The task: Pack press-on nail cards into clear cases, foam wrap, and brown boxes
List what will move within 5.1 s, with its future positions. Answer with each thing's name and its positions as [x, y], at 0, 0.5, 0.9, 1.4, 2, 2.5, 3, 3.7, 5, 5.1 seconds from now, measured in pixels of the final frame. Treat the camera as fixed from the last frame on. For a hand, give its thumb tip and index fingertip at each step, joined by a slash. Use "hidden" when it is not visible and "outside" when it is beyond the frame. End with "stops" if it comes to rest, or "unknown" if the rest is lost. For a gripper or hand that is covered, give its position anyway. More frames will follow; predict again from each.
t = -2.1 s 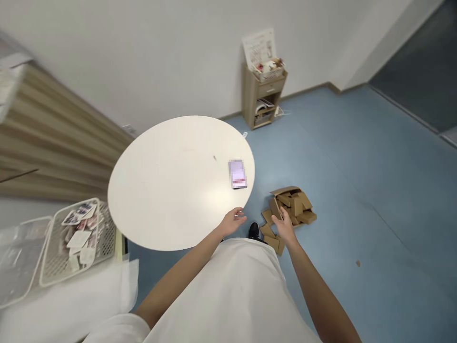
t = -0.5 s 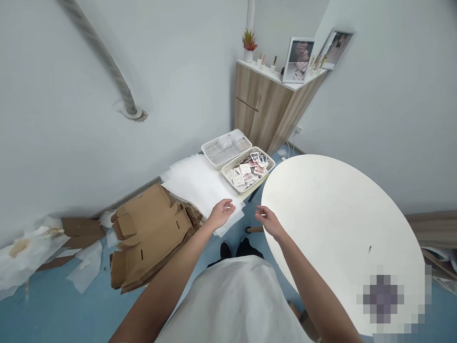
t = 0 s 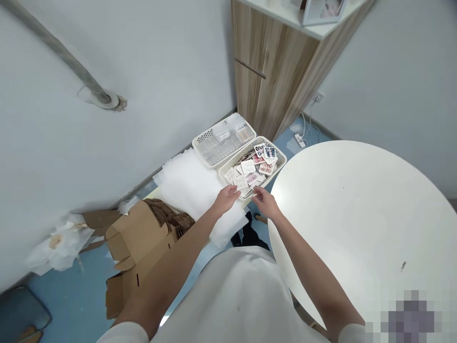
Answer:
white card of brown press-on nails: hidden [242, 180] [244, 179] [252, 197] [311, 279] [361, 304] [385, 318] [380, 310] [291, 228] [286, 221]
right hand: [254, 199]/[253, 189] [243, 185]/[240, 176] [248, 183]/[245, 173] [255, 200]/[256, 191] [308, 287]/[305, 275] [382, 330]/[387, 308] [399, 333]/[394, 318] [396, 320]/[389, 305] [291, 236]/[299, 224] [285, 229]/[294, 218]

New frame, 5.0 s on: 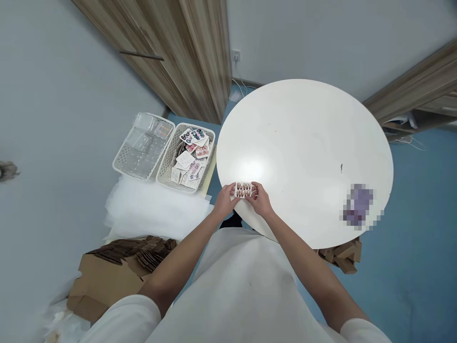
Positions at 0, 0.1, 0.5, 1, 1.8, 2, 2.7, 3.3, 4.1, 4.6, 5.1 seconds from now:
white card of brown press-on nails: [243, 191] [238, 188] [233, 183] [233, 173] stops
left hand: [239, 198]/[237, 184] [234, 195]/[233, 182] [230, 192]/[229, 180] [229, 188]/[230, 176] [227, 188]/[226, 175] [227, 191]/[226, 178] [241, 231]/[240, 217] [182, 263]/[175, 241] [143, 192]/[142, 184] [133, 149]/[126, 150] [140, 151]/[132, 146]
right hand: [247, 198]/[251, 183] [241, 195]/[245, 181] [237, 197]/[239, 182] [235, 192]/[233, 180] [234, 191]/[234, 178] [235, 197]/[236, 183] [256, 230]/[249, 216] [203, 246]/[195, 237] [168, 183]/[165, 175] [142, 151]/[143, 142] [141, 155]/[141, 143]

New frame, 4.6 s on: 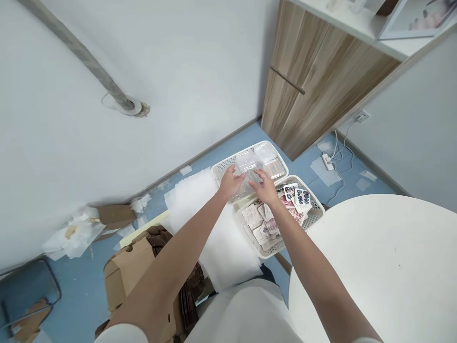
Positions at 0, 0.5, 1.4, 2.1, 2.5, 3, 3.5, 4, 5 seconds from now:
clear hinged plastic case: [246, 161] [245, 162] outside outside outside outside outside outside outside
left hand: [244, 174]/[234, 165] [242, 173]/[239, 162] outside outside outside outside outside outside outside
right hand: [250, 182]/[254, 171] [244, 180]/[249, 167] outside outside outside outside outside outside outside

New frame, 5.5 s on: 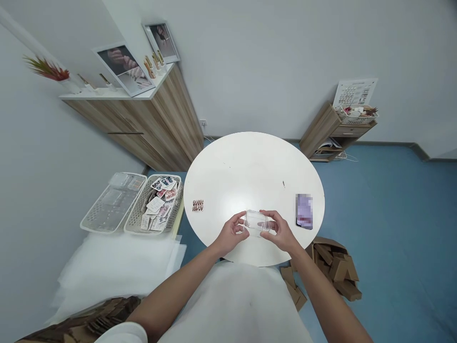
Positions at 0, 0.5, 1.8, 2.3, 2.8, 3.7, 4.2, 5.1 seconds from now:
white card of brown press-on nails: [198, 205] [198, 205] [198, 205] [198, 205] [198, 205] [199, 206] [202, 209] [255, 228]
left hand: [250, 234]/[247, 213] [252, 239]/[247, 218] [246, 243]/[244, 228] [249, 239]/[248, 224] [237, 238]/[237, 227] [195, 214]/[193, 200] [197, 216]/[197, 202] [252, 237]/[251, 221]
right hand: [262, 232]/[263, 218] [267, 212]/[260, 212] [257, 239]/[260, 227] [258, 236]/[261, 222] [261, 229]/[267, 215] [203, 213]/[207, 201] [206, 215]/[208, 202] [261, 237]/[261, 221]

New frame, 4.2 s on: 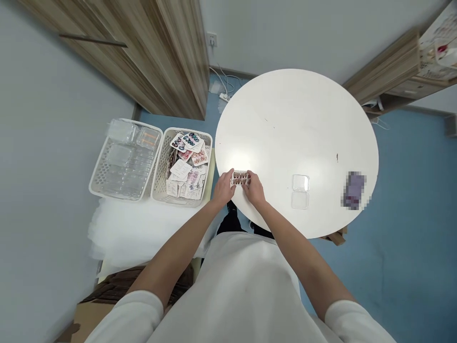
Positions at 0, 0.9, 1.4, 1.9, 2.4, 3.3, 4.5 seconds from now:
white card of brown press-on nails: [241, 178] [303, 205] [299, 200] [298, 200] [299, 199] [299, 201] [317, 247]
clear hinged plastic case: [301, 191] [301, 191] [301, 191] [301, 191] [301, 191] [300, 193] [321, 240]
left hand: [235, 185]/[235, 169] [298, 213]/[298, 196] [293, 207]/[295, 191] [293, 207]/[296, 191] [295, 203]/[287, 192] [294, 202]/[288, 196] [311, 246]/[304, 230]
right hand: [246, 185]/[247, 171] [308, 214]/[309, 198] [303, 208]/[304, 193] [303, 208]/[304, 193] [305, 208]/[308, 191] [307, 208]/[305, 194] [340, 243]/[331, 225]

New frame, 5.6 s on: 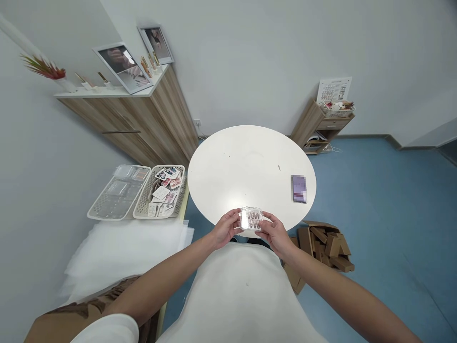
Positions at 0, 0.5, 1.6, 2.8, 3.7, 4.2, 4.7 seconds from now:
white card of brown press-on nails: [251, 219] [261, 210] [208, 193] [201, 188] stops
clear hinged plastic case: [251, 219] [260, 209] [208, 193] [201, 188] stops
left hand: [240, 214]/[244, 212] [257, 214]/[256, 215] [202, 194]/[201, 194] [196, 194]/[193, 192] [199, 233]/[196, 231] [168, 272]/[165, 265] [139, 249]/[136, 247]
right hand: [260, 221]/[261, 214] [269, 210]/[268, 206] [213, 196]/[216, 189] [202, 196]/[211, 185] [215, 225]/[211, 216] [177, 260]/[176, 254] unknown

